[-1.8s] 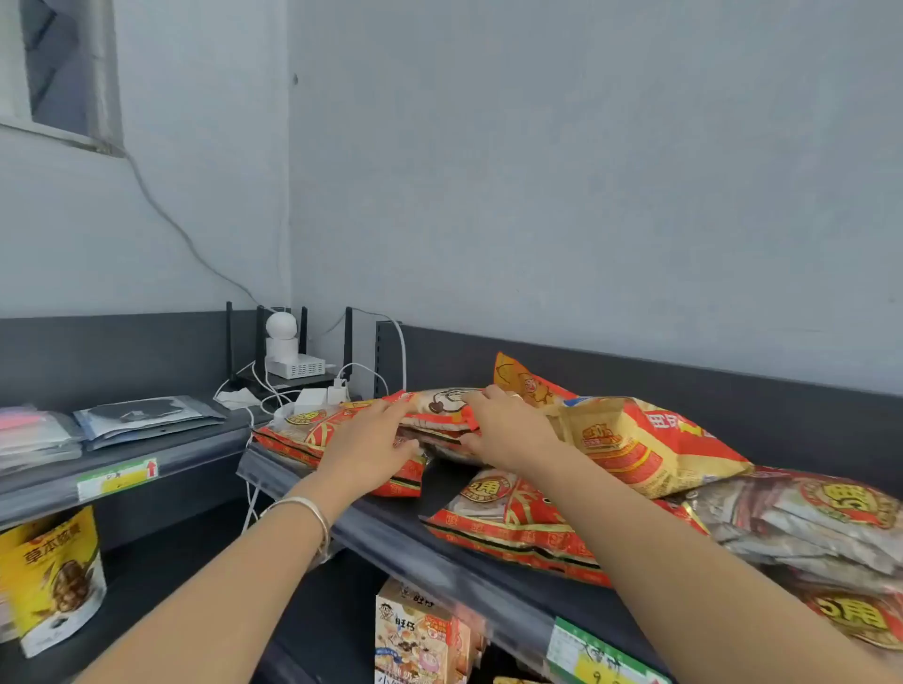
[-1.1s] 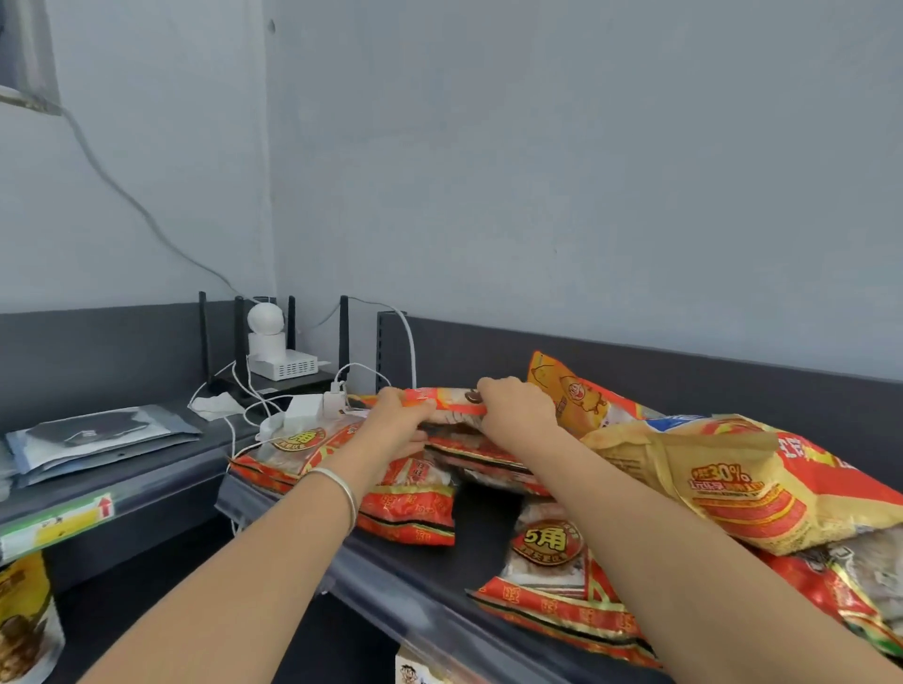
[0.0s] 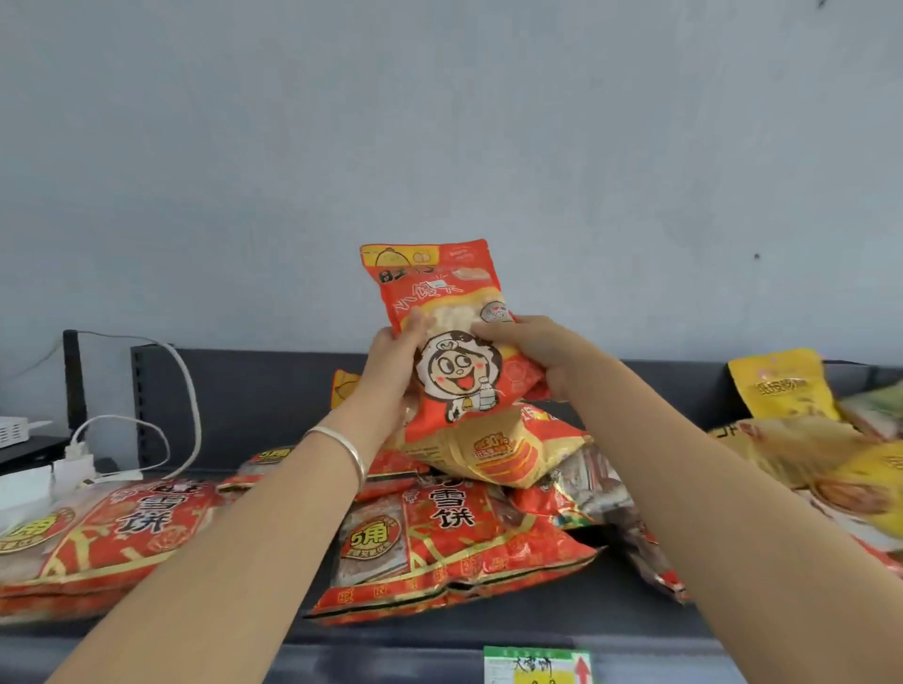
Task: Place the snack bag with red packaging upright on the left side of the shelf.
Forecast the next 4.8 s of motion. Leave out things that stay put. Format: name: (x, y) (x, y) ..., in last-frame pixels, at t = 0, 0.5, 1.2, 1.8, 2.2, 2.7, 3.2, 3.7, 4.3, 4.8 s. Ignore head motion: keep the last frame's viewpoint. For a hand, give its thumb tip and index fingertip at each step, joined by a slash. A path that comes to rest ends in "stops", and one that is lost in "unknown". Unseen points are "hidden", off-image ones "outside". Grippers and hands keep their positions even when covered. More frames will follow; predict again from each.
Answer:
red Wangzai snack bag: (449, 331) (635, 368) (613, 419) (776, 368) outside outside outside outside outside outside
yellow Copico chip bag: (491, 444) (488, 454) (464, 468) (607, 415) (870, 406) outside outside outside stops
left hand: (421, 303)/(426, 325) (595, 442)/(543, 415) (512, 442)/(451, 429) (675, 391)/(641, 394) outside/(839, 332) outside outside outside outside outside
right hand: (465, 336)/(472, 341) (640, 369)/(640, 374) (619, 416)/(636, 408) (794, 381)/(799, 373) outside outside outside outside outside outside

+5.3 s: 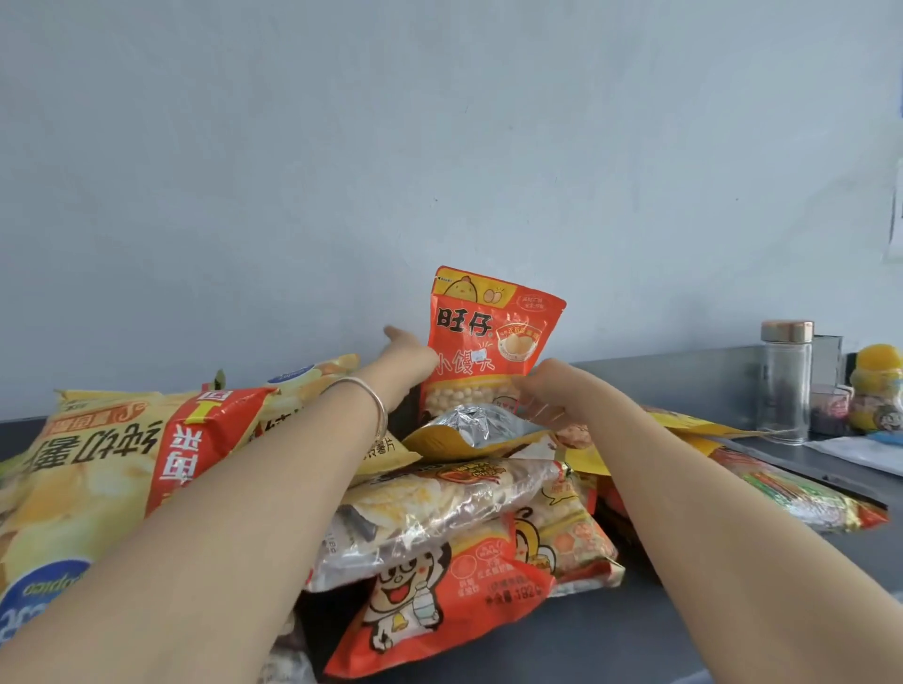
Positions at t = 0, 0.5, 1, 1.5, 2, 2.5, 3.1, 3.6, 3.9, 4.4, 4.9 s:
red Wangzai snack bag: (437, 599) (437, 599) (437, 599) (437, 599) (494, 608) (656, 580) (630, 635) stops
transparent rice cracker bag: (430, 508) (430, 508) (430, 508) (471, 494) (494, 476) (543, 478) (432, 528) (548, 489) (668, 443) (847, 405) (695, 396)
left hand: (434, 358)/(384, 327) (438, 391)/(440, 386) (438, 445)/(441, 411) (406, 521)/(452, 470) (426, 489)/(460, 481) (521, 509)/(528, 500) (415, 459)/(430, 455) (530, 471)/(508, 458) (523, 489)/(509, 495) (752, 447)/(627, 413) (608, 506)/(495, 435)
right hand: (513, 378)/(521, 405) (447, 393)/(454, 410) (489, 403)/(486, 403) (500, 512)/(500, 502) (469, 563)/(493, 541) (614, 529)/(623, 513) (447, 514)/(494, 457) (618, 440)/(617, 425) (776, 435)/(764, 360) outside (852, 501)/(803, 463)

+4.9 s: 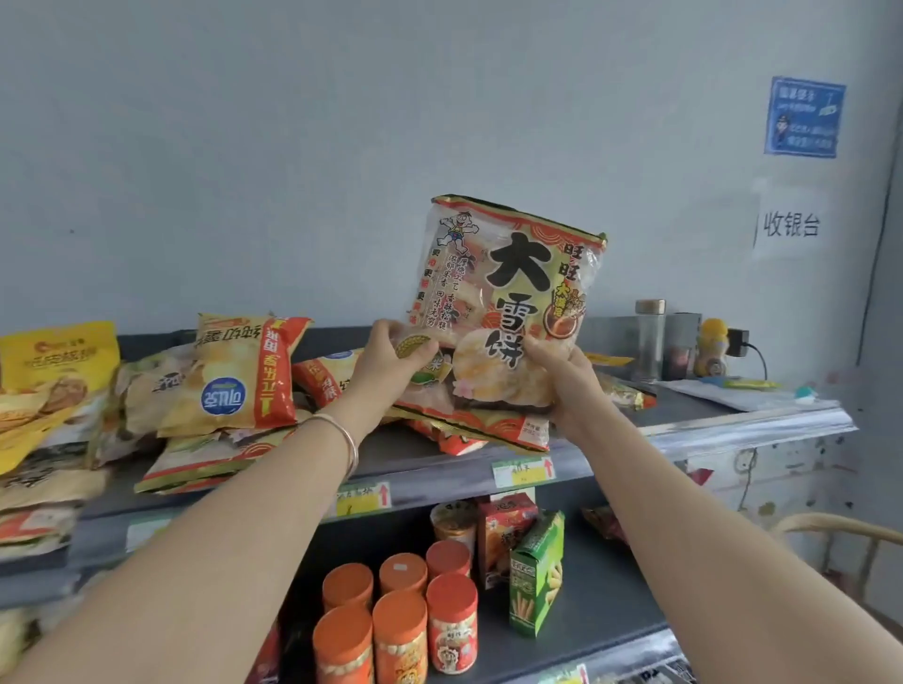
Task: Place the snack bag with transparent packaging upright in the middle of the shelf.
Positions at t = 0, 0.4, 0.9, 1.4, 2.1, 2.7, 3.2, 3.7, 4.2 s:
transparent rice cracker bag: (501, 317) (185, 299) outside (41, 280) (47, 330) (96, 292) (118, 295) (60, 331) (31, 377)
yellow walnut pouch: (59, 369) (59, 369) (59, 369) (59, 369) (59, 369) (95, 386) (93, 381) outside outside
yellow Copico chip bag: (20, 409) (20, 409) outside outside outside outside stops
left hand: (435, 338)/(405, 322) (99, 349)/(60, 319) outside outside outside (11, 386)/(8, 372) outside outside outside
right hand: (517, 340)/(526, 338) (202, 313)/(241, 311) outside/(19, 332) (50, 289)/(106, 286) (71, 332)/(120, 324) (111, 298)/(151, 296) (133, 299)/(172, 297) (77, 337)/(116, 330) (52, 390)/(71, 380)

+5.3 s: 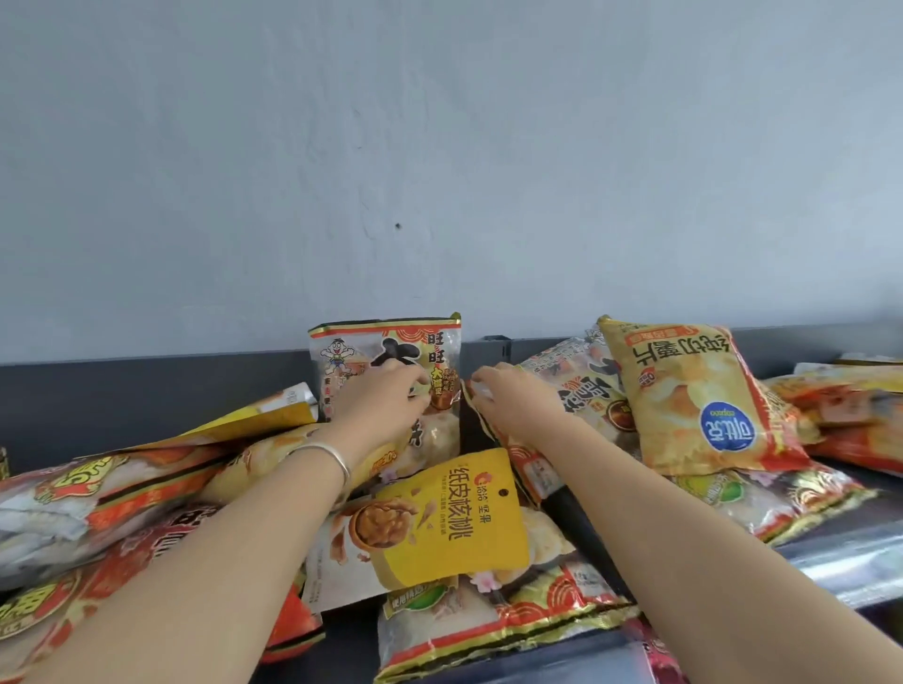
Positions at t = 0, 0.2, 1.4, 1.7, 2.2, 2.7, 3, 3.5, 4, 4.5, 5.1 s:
transparent rice cracker bag: (571, 402) (561, 407) (619, 423) (619, 424) (628, 389) (614, 410) (585, 406) (516, 368) (476, 380) (428, 394) (424, 399)
left hand: (427, 385)/(429, 371) (515, 409)/(514, 378) (588, 388)/(558, 391) (589, 388)/(561, 379) (569, 354)/(525, 327) (556, 353)/(511, 366) (548, 353)/(503, 355) (477, 340)/(419, 330) (414, 451)/(411, 439) (395, 461)/(388, 457) (418, 433)/(411, 388)
right hand: (477, 389)/(471, 374) (573, 389)/(559, 368) (659, 391)/(651, 409) (633, 402)/(637, 406) (649, 318)/(647, 320) (638, 308)/(639, 306) (613, 302)/(613, 300) (532, 349)/(524, 352) (492, 347)/(501, 334) (458, 370)/(474, 379) (457, 377)/(477, 394)

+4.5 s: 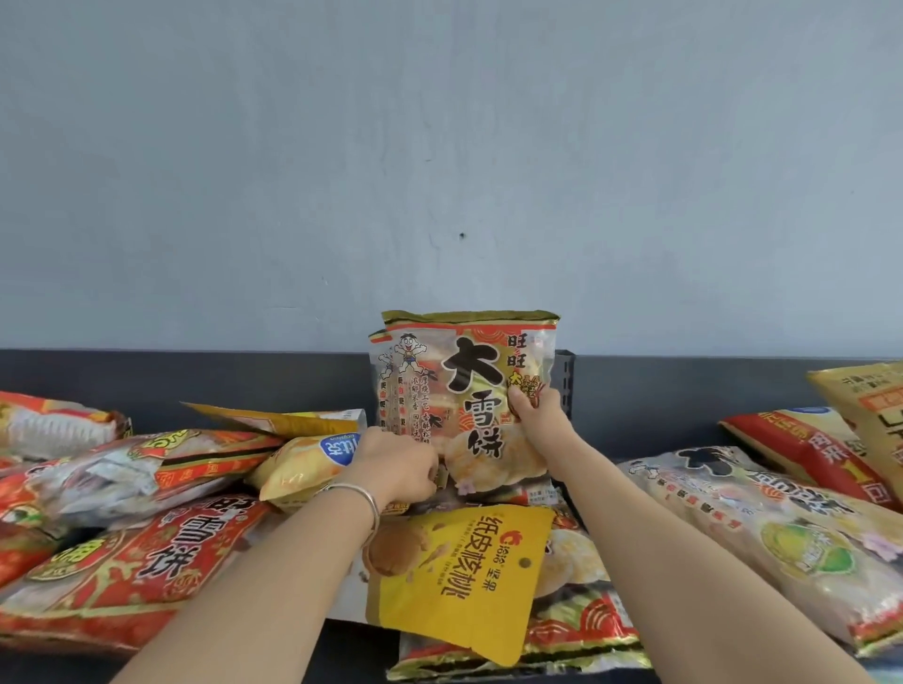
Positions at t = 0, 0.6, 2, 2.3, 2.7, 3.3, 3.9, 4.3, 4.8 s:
transparent rice cracker bag: (468, 406) (464, 411) (457, 449) stops
yellow walnut pouch: (440, 575) (440, 575) (473, 468) (457, 445) (483, 433) (481, 459) (438, 637) (430, 638) (430, 638)
transparent rice cracker bag: (557, 606) (557, 606) (476, 591) (461, 575) (564, 555) (614, 491) (575, 465) (504, 430) (494, 447)
left hand: (437, 470)/(432, 465) (461, 444)/(458, 398) (438, 524)/(499, 460) (430, 502)/(484, 438) (468, 489)/(501, 420) (445, 489)/(482, 462) (528, 627)/(506, 593) (450, 449)/(443, 382) (446, 419)/(408, 360)
right hand: (509, 384)/(528, 394) (508, 391)/(531, 410) (535, 564)/(568, 545) (485, 547)/(549, 518) (582, 504)/(637, 425) (636, 453)/(658, 413) (622, 446)/(655, 376) (558, 427)/(583, 381) (529, 401)/(557, 416)

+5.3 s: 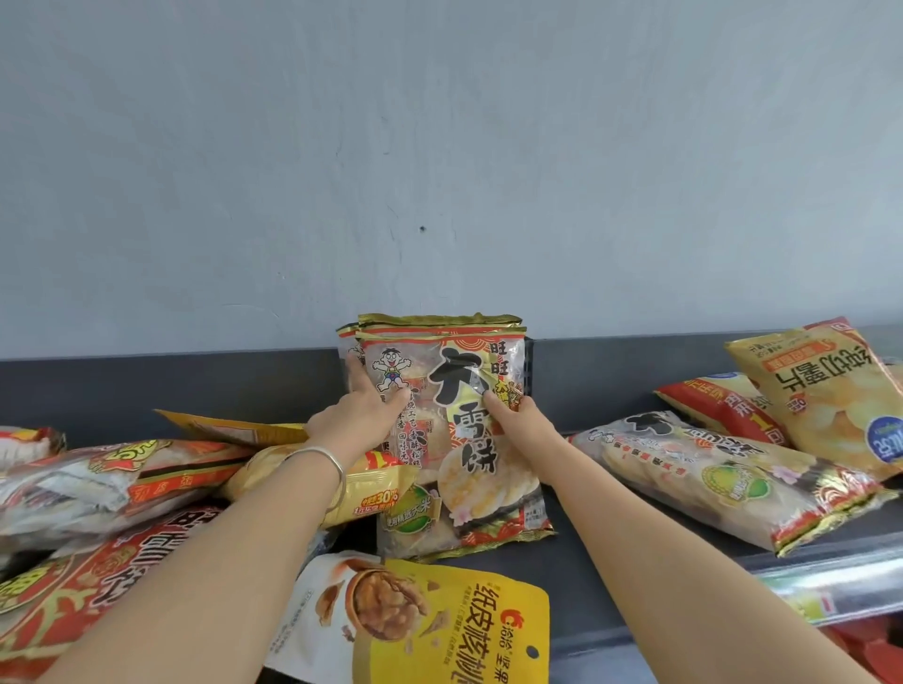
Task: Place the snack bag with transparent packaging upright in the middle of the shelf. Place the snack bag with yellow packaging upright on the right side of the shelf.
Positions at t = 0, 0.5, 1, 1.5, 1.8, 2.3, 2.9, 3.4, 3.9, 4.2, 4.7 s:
yellow Copico chip bag: (332, 484) (329, 486) (321, 492) (232, 495) (184, 488) (329, 434) (701, 475) (738, 371) (698, 321) (652, 328) (624, 365)
transparent rice cracker bag: (734, 479) (734, 479) (734, 479) (734, 479) (734, 479) (734, 479) (734, 479) (734, 479) (734, 479) (706, 486) (695, 505)
left hand: (404, 383)/(353, 346) (394, 408)/(367, 366) (314, 497)/(312, 420) (216, 469)/(202, 479) (169, 406)/(203, 454) (282, 370)/(308, 377) (599, 413)/(598, 461) (652, 379)/(545, 383) (624, 401)/(594, 391) (667, 434)/(627, 442) (589, 390)/(590, 415)
right hand: (483, 388)/(508, 404) (476, 406)/(482, 406) (384, 447)/(396, 460) (271, 428)/(302, 458) (302, 411)/(331, 409) (457, 370)/(445, 385) (746, 347)/(674, 393) (690, 390)/(678, 374) (655, 331)/(666, 321) (623, 344)/(635, 329) (603, 393)/(601, 383)

